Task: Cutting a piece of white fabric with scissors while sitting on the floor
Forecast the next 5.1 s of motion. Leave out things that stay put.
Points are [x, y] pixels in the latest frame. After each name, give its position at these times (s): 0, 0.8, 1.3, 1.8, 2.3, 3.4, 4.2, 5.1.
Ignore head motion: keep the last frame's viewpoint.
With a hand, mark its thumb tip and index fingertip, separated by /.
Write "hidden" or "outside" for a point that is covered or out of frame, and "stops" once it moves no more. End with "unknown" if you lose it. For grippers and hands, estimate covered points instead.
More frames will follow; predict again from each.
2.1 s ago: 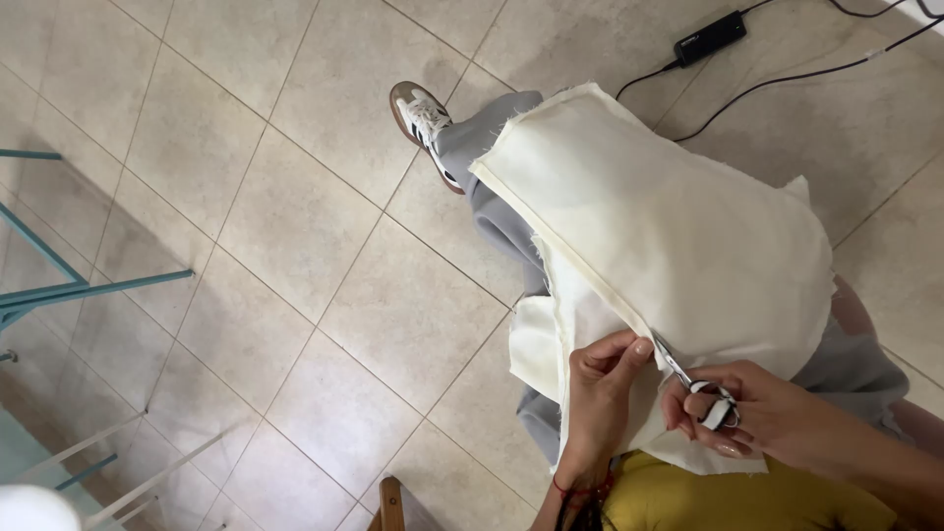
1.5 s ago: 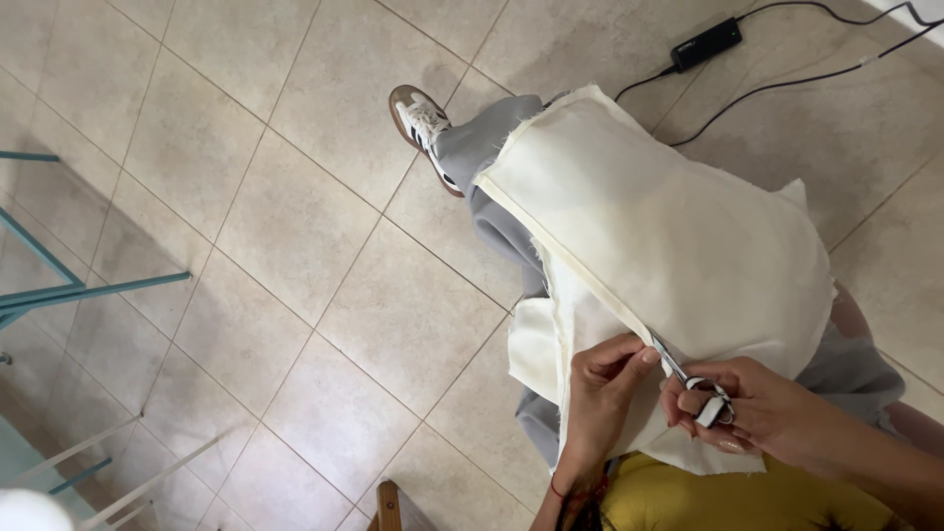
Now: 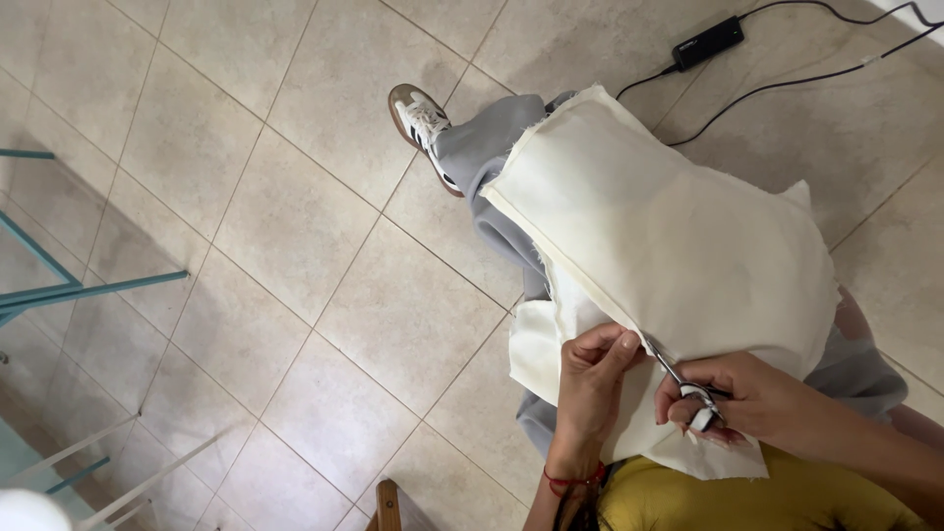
scissors with black-and-white handles: [684, 386] [682, 392] [685, 385] [686, 382] [684, 376] [684, 369] [678, 348] [668, 344]
white fabric piece with crown print: [671, 248] [669, 251] [668, 250] [666, 252] [662, 255] [657, 247] stops
left hand: [634, 334]/[641, 342] [645, 343]/[654, 350] [652, 346]/[662, 357] [659, 351]/[663, 356] [627, 323]/[637, 332] [644, 338]/[648, 342] [603, 302]/[613, 316] [606, 305]/[612, 309]
right hand: [699, 405]/[663, 422] [699, 422]/[670, 428] [721, 419]/[667, 424] [701, 400]/[680, 425] [675, 398]/[675, 417] [716, 398]/[672, 414] [678, 371]/[676, 392] [676, 362]/[663, 388]

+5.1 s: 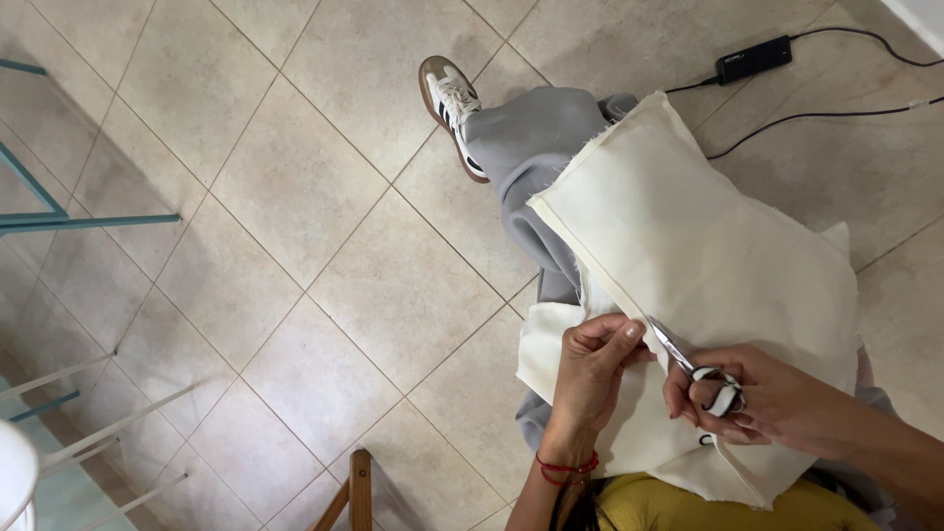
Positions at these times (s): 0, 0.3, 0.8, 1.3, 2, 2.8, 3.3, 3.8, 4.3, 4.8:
scissors with black-and-white handles: [695, 373] [694, 377] [691, 383] [693, 386] [693, 386] [690, 392] [697, 391] [706, 403] [703, 401] [658, 389]
white fabric piece with crown print: [696, 268] [697, 270] [700, 271] [702, 271] [698, 274] [685, 266] [675, 272] [670, 277] [662, 280] [656, 269]
left hand: [636, 325]/[641, 329] [637, 325]/[642, 329] [650, 338]/[654, 347] [655, 352]/[660, 355] [640, 345]/[639, 351] [640, 348]/[643, 356] [643, 374]/[646, 372] [643, 387]/[643, 393] [638, 395]/[637, 397] [593, 356]/[597, 354]
right hand: [700, 393]/[683, 417] [699, 401]/[684, 426] [670, 399]/[676, 425] [674, 403]/[683, 431] [703, 411]/[686, 431] [704, 418]/[684, 433] [697, 419]/[694, 443] [708, 430]/[711, 451] [710, 423]/[710, 450] [662, 408]/[670, 434]

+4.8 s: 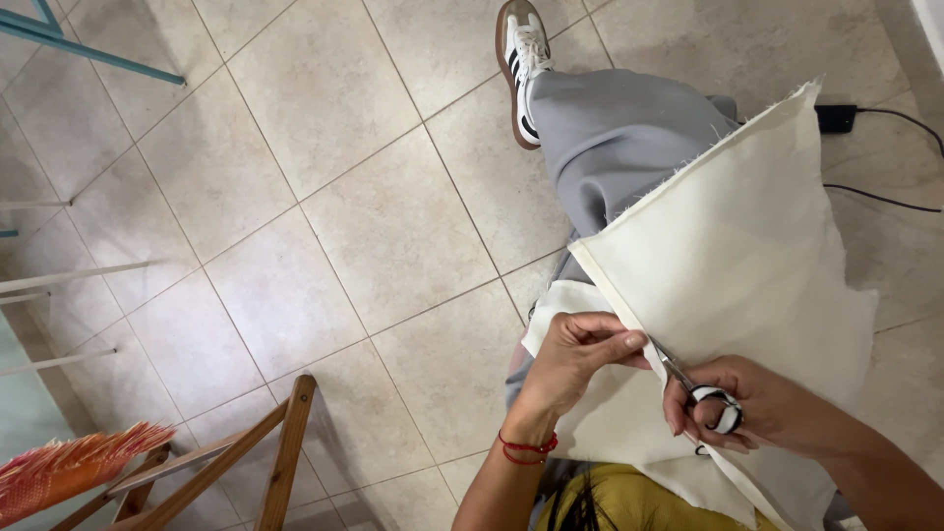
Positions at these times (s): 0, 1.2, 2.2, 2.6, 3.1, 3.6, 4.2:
scissors with black-and-white handles: [692, 389] [693, 406] [691, 424] [691, 422] [702, 434] [694, 422] [675, 416]
white fabric piece with crown print: [737, 273] [732, 284] [737, 296] [739, 300] [742, 303] [742, 301] [737, 295]
left hand: [639, 340]/[643, 340] [656, 383]/[660, 381] [637, 382]/[638, 378] [650, 400]/[653, 385] [654, 416]/[658, 403] [649, 411]/[647, 398] [620, 368]/[619, 372]
right hand: [701, 408]/[683, 435] [693, 421]/[691, 451] [673, 457]/[688, 469] [682, 453]/[690, 471] [718, 459]/[702, 486] [688, 456]/[693, 472] [657, 448]/[672, 461]

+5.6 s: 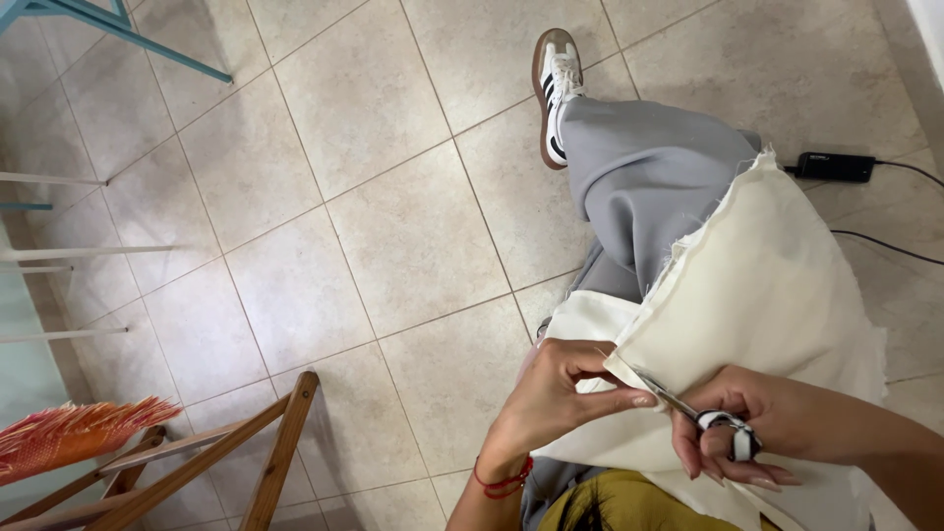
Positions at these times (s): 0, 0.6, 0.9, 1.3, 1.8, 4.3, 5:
scissors with black-and-white handles: [701, 419] [672, 412] [677, 414] [668, 406] [740, 389] hidden [712, 481]
white fabric piece with crown print: [760, 313] [757, 307] [759, 307] [758, 305] [724, 284] [800, 314] [739, 321]
white hemmed fabric piece: [590, 319] [590, 319] [590, 319] [590, 319] [590, 319] [590, 319] [654, 505]
left hand: [657, 403]/[652, 390] [614, 368]/[620, 372] [625, 377]/[630, 380] [624, 375]/[630, 372] [594, 256]/[569, 229] outside [577, 344]/[586, 331]
right hand: [683, 448]/[699, 475] [667, 447]/[670, 460] [683, 436]/[673, 470] [658, 434]/[669, 453] [717, 402]/[705, 356] unknown

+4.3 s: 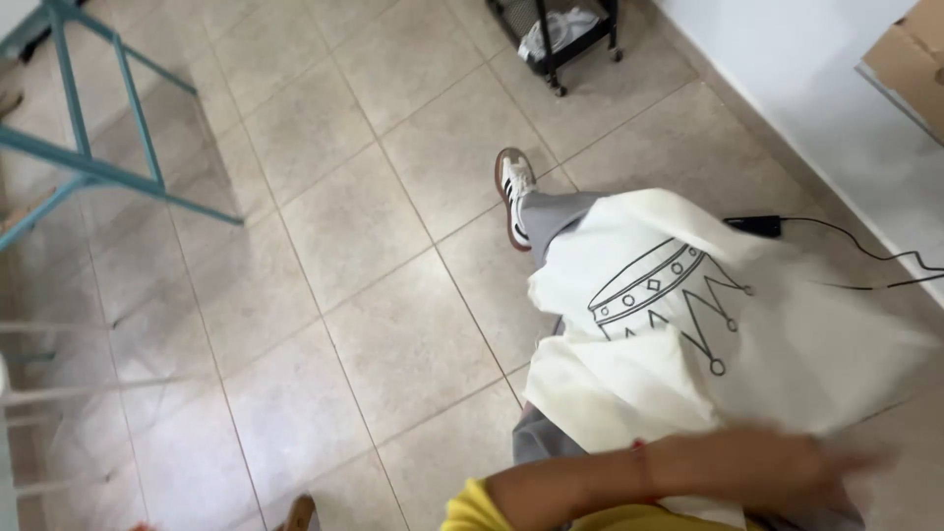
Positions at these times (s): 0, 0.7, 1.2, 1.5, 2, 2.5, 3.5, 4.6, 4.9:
scissors with black-and-white handles: hidden [666, 445] [609, 423] [717, 425] [752, 297] [784, 183] [709, 143] [717, 477] [716, 472]
white fabric piece with crown print: [708, 310] [647, 306] [588, 325] stops
white hemmed fabric piece: [612, 395] [614, 458] [510, 450] outside [760, 333] [768, 321] [797, 274] [670, 282] [671, 284]
left hand: [793, 501]/[878, 454] [545, 363]/[553, 357] [482, 446]/[503, 442] [276, 447]/[363, 418] [546, 324]/[558, 317] [693, 461]/[650, 415] [691, 432]/[666, 444] [660, 422]/[656, 405] [661, 426]/[655, 408]

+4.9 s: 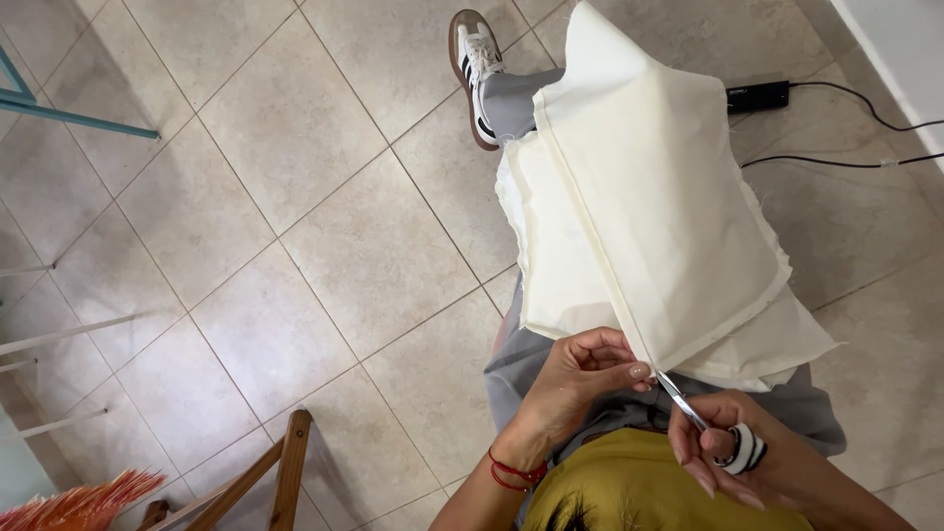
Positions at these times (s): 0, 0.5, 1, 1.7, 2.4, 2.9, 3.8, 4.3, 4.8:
scissors with black-and-white handles: [702, 425] [705, 427] [698, 426] [698, 421] [697, 422] [697, 420] [688, 401] stops
left hand: [642, 374]/[635, 352] [645, 376]/[640, 350] [653, 387]/[643, 358] [667, 399]/[663, 377] [665, 399]/[665, 383] [664, 401]/[664, 386] [649, 354]/[654, 358] [655, 366]/[662, 362] [657, 367]/[662, 364]
right hand: [703, 431]/[681, 462] [701, 430]/[678, 460] [689, 427]/[676, 465] [678, 419]/[679, 460] [672, 416]/[671, 455] [676, 420]/[671, 451] [674, 402]/[657, 433] [687, 387]/[661, 427] [665, 394]/[658, 434]

